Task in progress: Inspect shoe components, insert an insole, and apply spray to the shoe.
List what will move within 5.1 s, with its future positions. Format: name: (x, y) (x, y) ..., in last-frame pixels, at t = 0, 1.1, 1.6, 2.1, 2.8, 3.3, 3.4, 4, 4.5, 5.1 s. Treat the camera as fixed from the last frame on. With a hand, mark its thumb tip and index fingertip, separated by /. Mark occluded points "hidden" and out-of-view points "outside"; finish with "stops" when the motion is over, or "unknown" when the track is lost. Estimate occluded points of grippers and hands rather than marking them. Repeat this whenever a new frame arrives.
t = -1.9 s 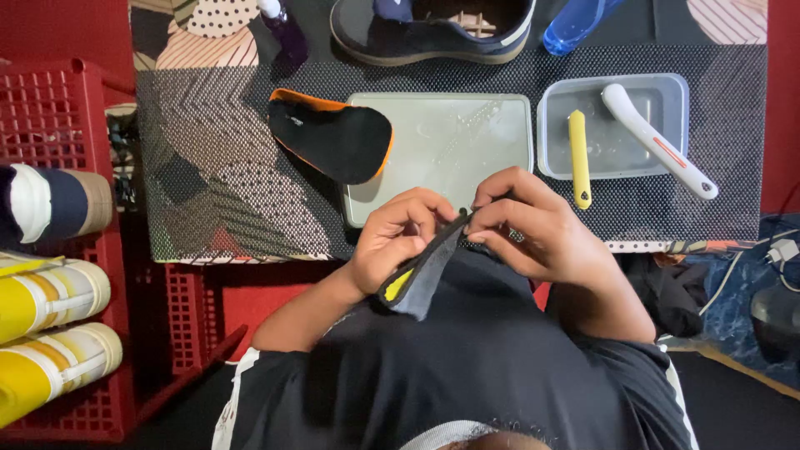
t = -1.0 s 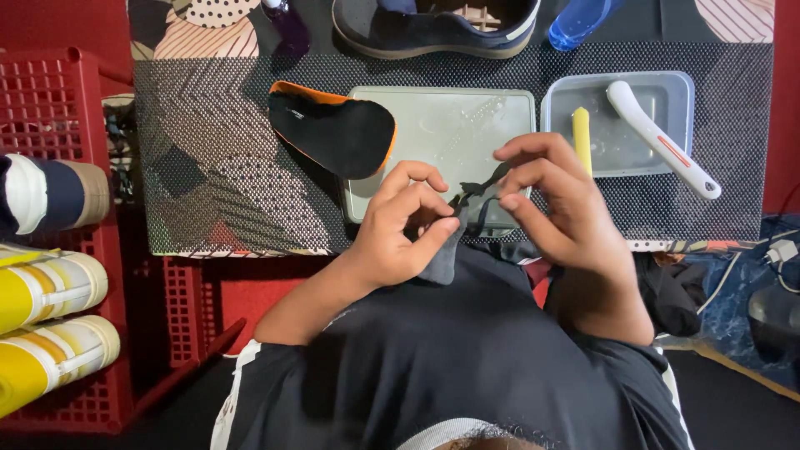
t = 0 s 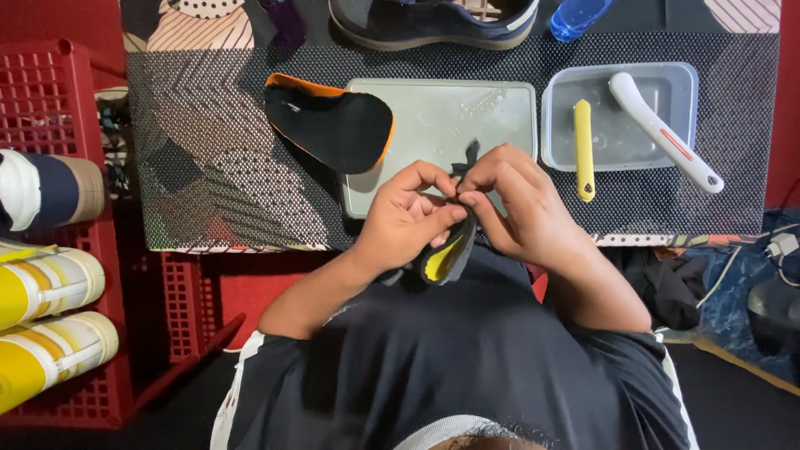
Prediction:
gray and yellow cleaning cloth: (448, 250) (448, 238) (448, 242) (462, 256) (456, 239) (462, 249) (474, 250) (478, 247) (477, 245) (467, 237)
dark navy shoelace: hidden hidden hidden (501, 183) (484, 171) (496, 192) (498, 194) (495, 192) hidden hidden
left hand: (460, 207)/(450, 192) (456, 186)/(472, 193) (457, 187)/(467, 202) (475, 200)/(474, 223) (450, 183)/(459, 207) (471, 197)/(474, 212) (473, 208)/(472, 215) (461, 193)/(469, 212) (462, 191)/(472, 210) (454, 185)/(468, 194)
right hand: (463, 191)/(464, 193) (471, 179)/(471, 170) (463, 184)/(462, 186) (531, 154)/(522, 155) (522, 179)/(518, 148) (480, 194)/(473, 191) (482, 199)/(479, 195) (481, 194)/(484, 199) (492, 195)/(490, 197) (519, 236)/(522, 239)

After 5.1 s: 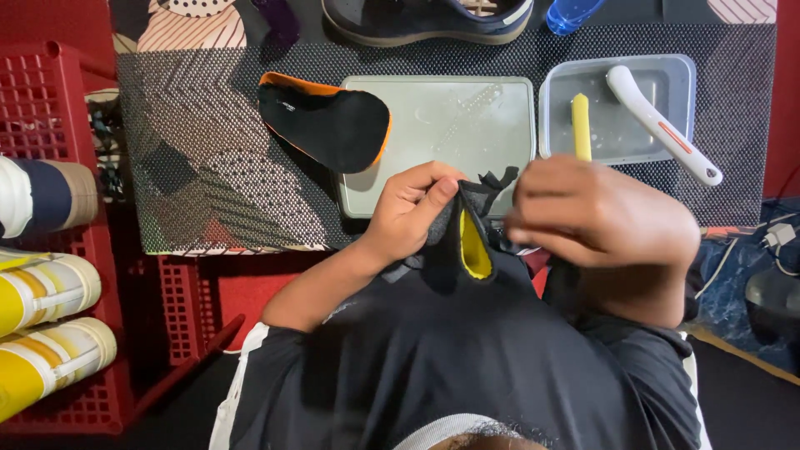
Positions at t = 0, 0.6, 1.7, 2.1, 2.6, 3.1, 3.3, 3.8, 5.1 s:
gray and yellow cleaning cloth: (465, 235) (475, 229) (470, 239) (479, 266) (471, 258) (466, 257) (474, 251) (438, 227) (454, 248)
dark navy shoelace: hidden hidden hidden (530, 180) (510, 191) (484, 211) (493, 209) (507, 243) hidden
left hand: (452, 182)/(466, 191) (461, 187)/(479, 172) (466, 187)/(465, 208) (479, 229)/(465, 241) (470, 212)/(462, 232) (466, 215)/(462, 233) (467, 210)/(472, 225) (415, 178)/(444, 167) (452, 214)/(458, 186)
right hand: (518, 233)/(521, 236) (470, 168)/(484, 168) (478, 178)/(498, 184) (603, 113)/(576, 139) (541, 199)/(528, 181) (501, 201)/(503, 210) (510, 196)/(525, 211) (545, 254)/(539, 251) (485, 208)/(477, 209)

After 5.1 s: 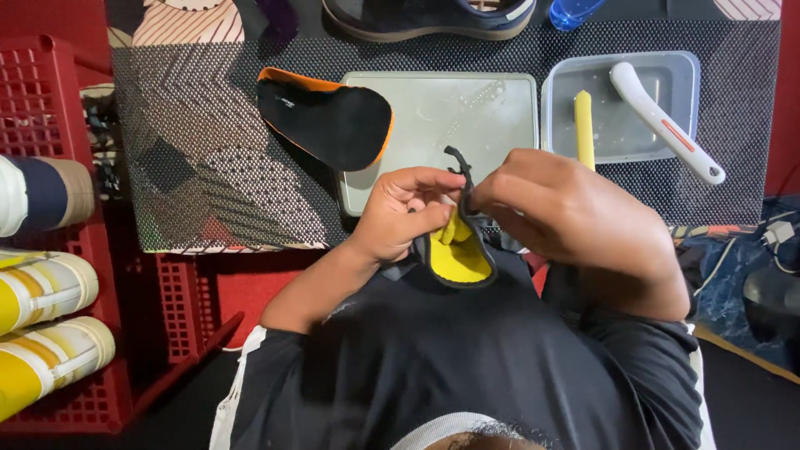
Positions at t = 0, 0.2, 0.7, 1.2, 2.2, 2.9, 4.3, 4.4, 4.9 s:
gray and yellow cleaning cloth: (456, 246) (468, 240) (467, 239) (477, 239) (466, 264) (458, 266) (444, 273) (446, 275) (443, 281)
dark navy shoelace: hidden hidden hidden hidden (550, 183) (481, 228) (514, 174) (507, 172) (491, 199)
left hand: (454, 212)/(459, 182) (462, 209)/(454, 185) (459, 199)/(474, 199) (472, 211)/(475, 189) (486, 220)/(476, 240) (474, 229)/(471, 239) (471, 234)/(464, 251) (474, 239)/(467, 254) (469, 247)/(467, 262)
right hand: (488, 206)/(480, 207) (483, 205)/(483, 204) (505, 198)/(502, 195) (492, 190)/(488, 188) (650, 108)/(652, 121) (485, 227)/(502, 241) (517, 250)/(510, 183) (494, 244)/(525, 134) (475, 249)/(506, 265)

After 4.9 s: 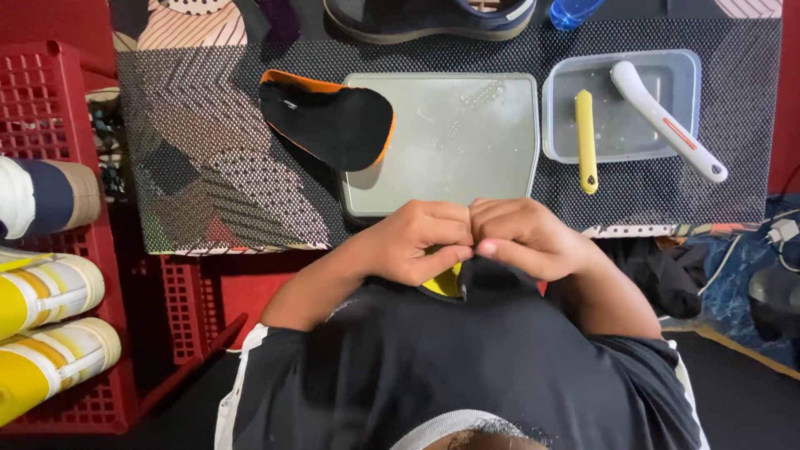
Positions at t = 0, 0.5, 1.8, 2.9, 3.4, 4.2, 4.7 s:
gray and yellow cleaning cloth: (445, 280) (441, 277) (439, 272) (439, 279) (436, 280) (429, 257) (429, 255)
dark navy shoelace: (492, 199) (477, 225) (479, 225) (478, 249) (472, 264) (461, 212) (460, 198)
left hand: (471, 246)/(468, 261) (464, 248)/(452, 253) (465, 237)/(465, 249) (470, 249)/(470, 257) (463, 256)/(453, 266) (458, 215)/(444, 230) (456, 211)/(447, 229)
right hand: (477, 249)/(507, 264) (492, 281)/(473, 223) (466, 254)/(471, 219) (478, 269)/(485, 254) (482, 257)/(496, 273) (454, 224)/(457, 208) (466, 198)/(463, 199)

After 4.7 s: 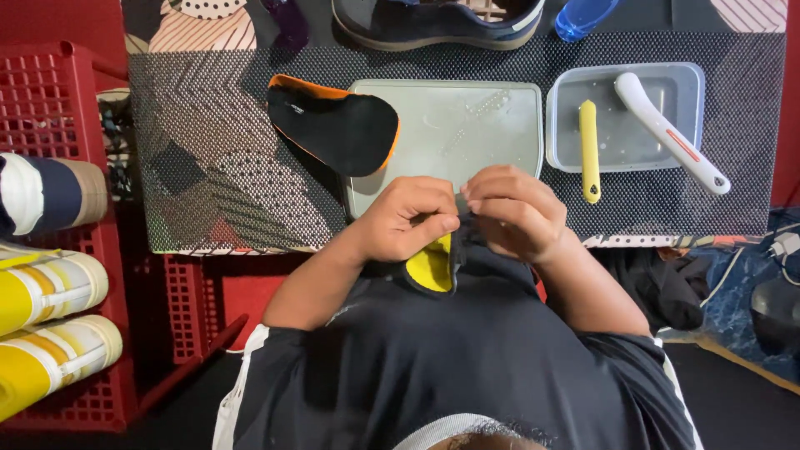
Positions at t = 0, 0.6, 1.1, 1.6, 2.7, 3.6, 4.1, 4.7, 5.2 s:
gray and yellow cleaning cloth: (431, 261) (435, 256) (437, 258) (438, 248) (458, 265) (443, 253) (444, 251) (449, 253) (445, 247)
dark navy shoelace: (464, 205) (468, 198) (465, 160) (463, 187) (539, 180) (554, 188) (474, 205) (541, 185) (508, 197)
left hand: (459, 218)/(450, 236) (458, 203)/(451, 224) (457, 205)/(448, 226) (452, 193)/(450, 215) (473, 228)/(466, 242) (464, 214)/(457, 225) (465, 206)/(455, 225) (468, 213)/(464, 231) (462, 200)/(459, 218)
right hand: (470, 206)/(466, 207) (479, 158)/(457, 195) (483, 181)/(463, 152) (460, 196)/(460, 181) (638, 113)/(619, 158) (730, 133)/(689, 165) (468, 212)/(479, 217) (637, 157)/(628, 183) (472, 198)/(485, 179)

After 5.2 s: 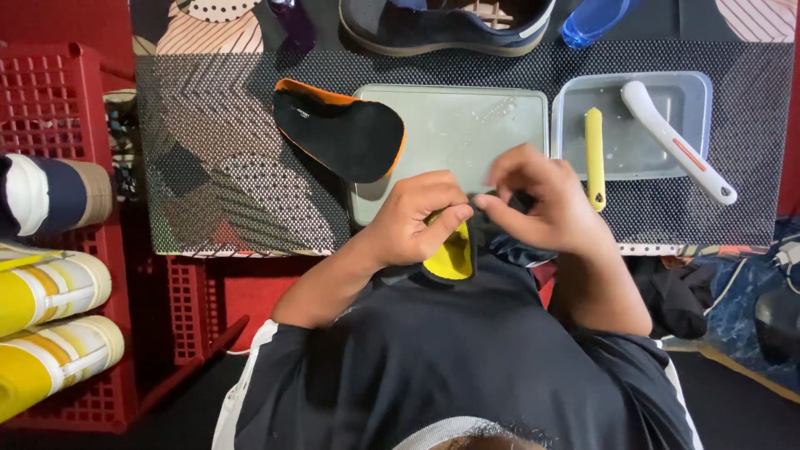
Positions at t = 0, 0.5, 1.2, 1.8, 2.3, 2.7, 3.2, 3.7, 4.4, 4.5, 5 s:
gray and yellow cleaning cloth: (450, 252) (457, 259) (455, 255) (460, 253) (458, 251) (457, 244) (453, 230) (466, 250) (503, 244) (498, 227) (494, 317)
dark navy shoelace: (515, 202) (486, 214) (549, 192) (591, 223) (560, 211) (560, 211) (560, 211) (560, 211) (560, 211) hidden hidden
left hand: (468, 205)/(465, 223) (475, 213)/(467, 232) (463, 205)/(459, 222) (472, 208)/(466, 221) (472, 204)/(465, 223) (473, 201)/(472, 218) (455, 219)/(443, 148) (453, 251)/(440, 169) (337, 256)/(340, 252) (325, 223)/(325, 218) (386, 282)/(390, 266)
right hand: (479, 203)/(492, 184) (492, 207)/(502, 235) (622, 153)/(601, 168) (680, 206)/(647, 223) (547, 203)/(569, 211) (472, 256)/(482, 243) (475, 251)/(459, 242) (501, 243)/(501, 236) (662, 214)/(676, 216) (655, 199)/(656, 198) (614, 312)/(604, 288)

